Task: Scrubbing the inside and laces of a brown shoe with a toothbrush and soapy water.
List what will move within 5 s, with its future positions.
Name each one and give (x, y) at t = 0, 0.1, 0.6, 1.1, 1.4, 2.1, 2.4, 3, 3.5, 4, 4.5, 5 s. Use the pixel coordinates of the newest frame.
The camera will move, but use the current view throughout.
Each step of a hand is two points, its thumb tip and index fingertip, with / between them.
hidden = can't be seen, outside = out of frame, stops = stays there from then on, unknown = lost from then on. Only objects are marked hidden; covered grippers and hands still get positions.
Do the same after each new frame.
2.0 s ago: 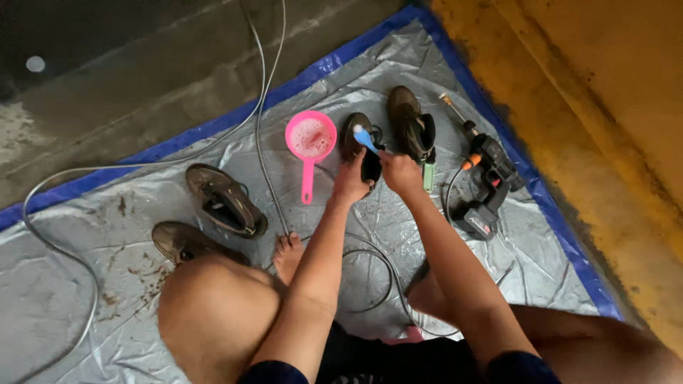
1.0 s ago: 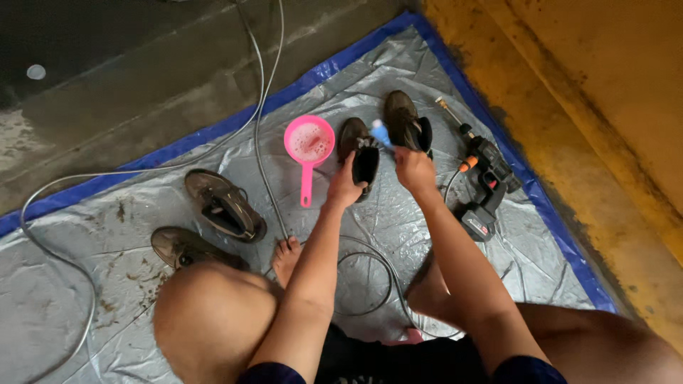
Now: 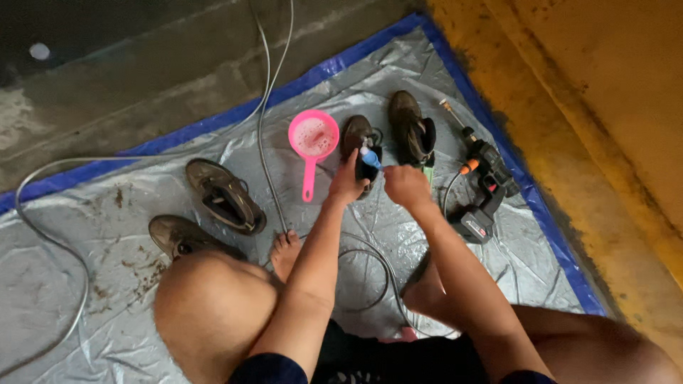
blue toothbrush: (376, 163) (375, 167) (387, 156) (396, 161) (391, 133) (405, 170) stops
brown lace-up shoe: (363, 155) (360, 154) (362, 157) (358, 155) (356, 151) (364, 174) (358, 177) (359, 180) (360, 179) (363, 180) stops
left hand: (376, 185)/(360, 147) (376, 185)/(359, 147) (374, 185)/(358, 147) (372, 178)/(362, 145) (364, 161)/(357, 145) (367, 175)/(372, 174) (372, 183)/(355, 173) (374, 201)/(362, 182) (374, 174)/(364, 153) (361, 157)/(340, 151) (366, 142)/(343, 121) (381, 188)/(378, 175)
right hand: (386, 177)/(387, 182) (389, 179)/(386, 182) (398, 169)/(393, 162) (387, 202)/(385, 186) (381, 174)/(383, 174) (366, 186)/(364, 176) (368, 194)/(365, 188) (372, 204)/(370, 181) (360, 176)/(367, 164) (370, 175)/(371, 174) (377, 177)/(377, 174) (384, 170)/(384, 168)

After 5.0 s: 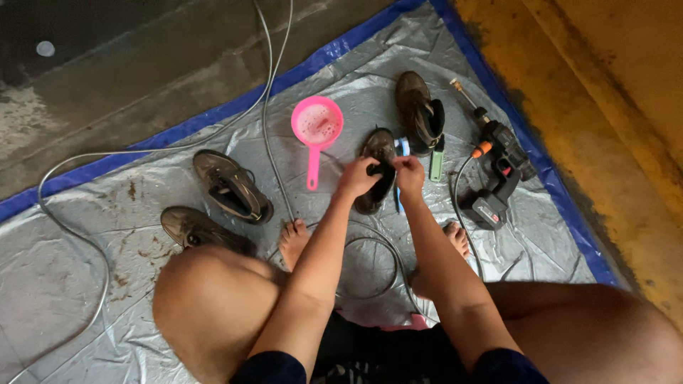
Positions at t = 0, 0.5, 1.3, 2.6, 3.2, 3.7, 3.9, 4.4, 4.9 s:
left hand: (390, 175)/(387, 162) (400, 191)/(387, 169) (355, 143)/(362, 151) (375, 163)/(373, 169) (372, 158)/(375, 159) (375, 153)/(373, 152) (372, 161)/(365, 147) (376, 160)/(374, 165) (356, 158)/(350, 155)
right hand: (392, 157)/(393, 155) (382, 158)/(390, 142) (355, 183)/(347, 180) (381, 168)/(381, 169) (380, 159)/(379, 155) (379, 155)/(374, 153) (383, 155)/(384, 153) (387, 169)/(390, 164) (392, 167)/(396, 169)

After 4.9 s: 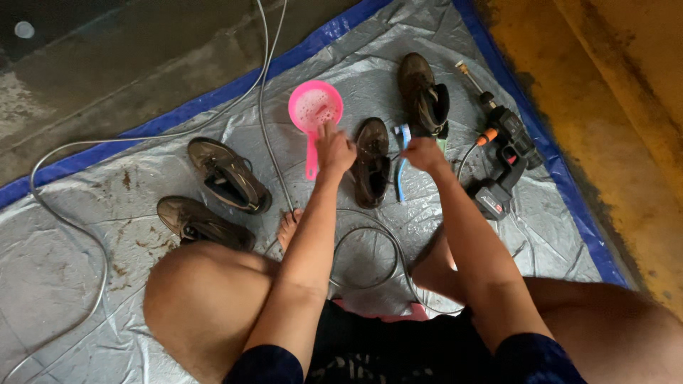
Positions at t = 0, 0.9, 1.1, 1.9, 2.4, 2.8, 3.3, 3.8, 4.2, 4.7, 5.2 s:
left hand: (356, 144)/(349, 141) (345, 128)/(343, 127) (367, 145)/(363, 148) (379, 136)/(376, 126) (366, 117)/(356, 94) (368, 99)/(366, 87) (379, 128)/(372, 124) (379, 149)/(377, 161) (380, 153)/(377, 154) (377, 153)/(376, 157) (381, 154)/(375, 147)
right hand: (393, 154)/(397, 155) (420, 145)/(422, 146) (387, 143)/(392, 139) (378, 144)/(378, 144) (394, 141)/(392, 143) (398, 123)/(403, 116) (411, 127)/(409, 130) (378, 156)/(381, 155) (379, 145)/(380, 149) (390, 146)/(387, 150) (373, 142)/(373, 144)

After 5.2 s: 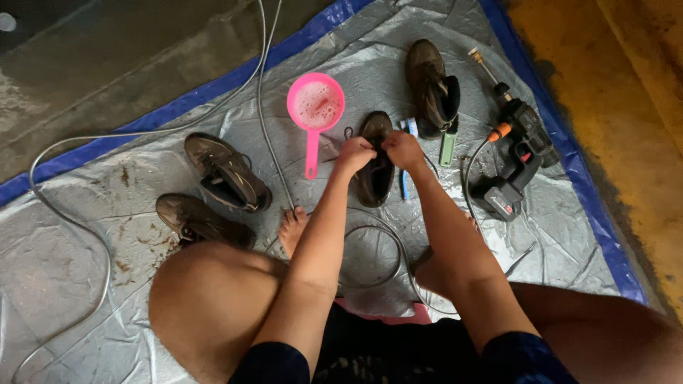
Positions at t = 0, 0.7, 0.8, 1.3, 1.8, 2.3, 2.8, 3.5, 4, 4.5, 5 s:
left hand: (388, 157)/(381, 149) (373, 163)/(378, 154) (374, 162)/(379, 154) (382, 152)/(385, 148) (381, 159)/(384, 144) (370, 162)/(377, 154) (387, 155)/(384, 155) (382, 153)/(386, 152) (382, 150)/(386, 146) (386, 161)/(383, 154) (385, 163)/(382, 153)
right hand: (379, 144)/(379, 145) (397, 159)/(395, 160) (393, 156)/(389, 158) (385, 156)/(384, 155) (389, 165)/(388, 151) (402, 168)/(400, 160) (386, 160)/(393, 158) (388, 151)/(389, 142) (385, 152)/(385, 151) (380, 155)/(380, 155) (385, 154)/(391, 158)

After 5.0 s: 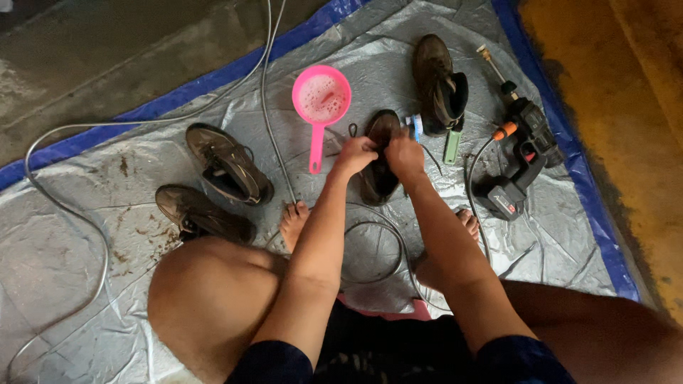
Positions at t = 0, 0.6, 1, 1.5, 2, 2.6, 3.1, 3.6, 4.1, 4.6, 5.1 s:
left hand: (389, 157)/(385, 146) (389, 152)/(392, 147) (388, 151)/(390, 145) (388, 154)/(384, 142) (386, 154)/(384, 144) (386, 156)/(382, 144) (379, 158)/(380, 142) (373, 158)/(375, 149) (381, 159)/(388, 147) (376, 158)/(375, 156) (380, 160)/(375, 155)
right hand: (389, 147)/(395, 152) (386, 139)/(383, 139) (385, 136)/(388, 145) (395, 140)/(396, 130) (389, 141)/(388, 149) (383, 147)/(383, 144) (399, 164)/(403, 153) (405, 162)/(402, 156) (380, 138)/(379, 140) (378, 137)/(380, 145) (374, 139)/(378, 138)

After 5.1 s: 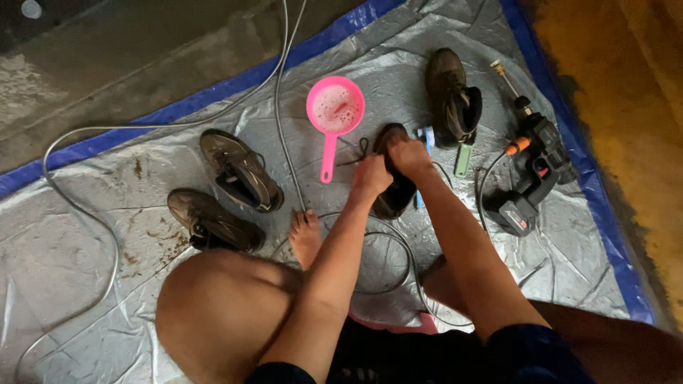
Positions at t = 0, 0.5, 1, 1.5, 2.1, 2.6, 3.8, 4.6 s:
right hand: (385, 151)/(389, 150) (398, 148)/(405, 133) (406, 149)/(406, 157) (407, 147)/(410, 146) (405, 178)/(406, 158) (420, 181)/(419, 173) (386, 152)/(387, 142) (392, 160)/(397, 159)

